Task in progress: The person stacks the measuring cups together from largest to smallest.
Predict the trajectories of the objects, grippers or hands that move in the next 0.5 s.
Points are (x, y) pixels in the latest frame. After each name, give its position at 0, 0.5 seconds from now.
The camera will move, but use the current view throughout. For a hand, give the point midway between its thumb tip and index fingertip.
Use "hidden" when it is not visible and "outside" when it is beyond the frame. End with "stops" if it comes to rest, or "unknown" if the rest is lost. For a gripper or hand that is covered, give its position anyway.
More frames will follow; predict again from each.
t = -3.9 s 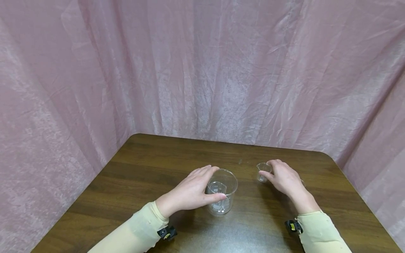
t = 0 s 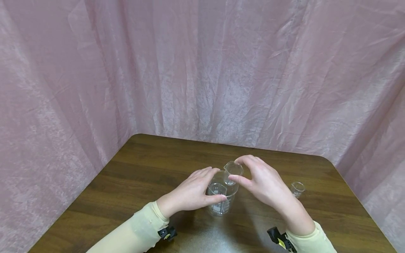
small clear glass beaker: (233, 173) (226, 179)
right hand: (230, 170) (224, 175)

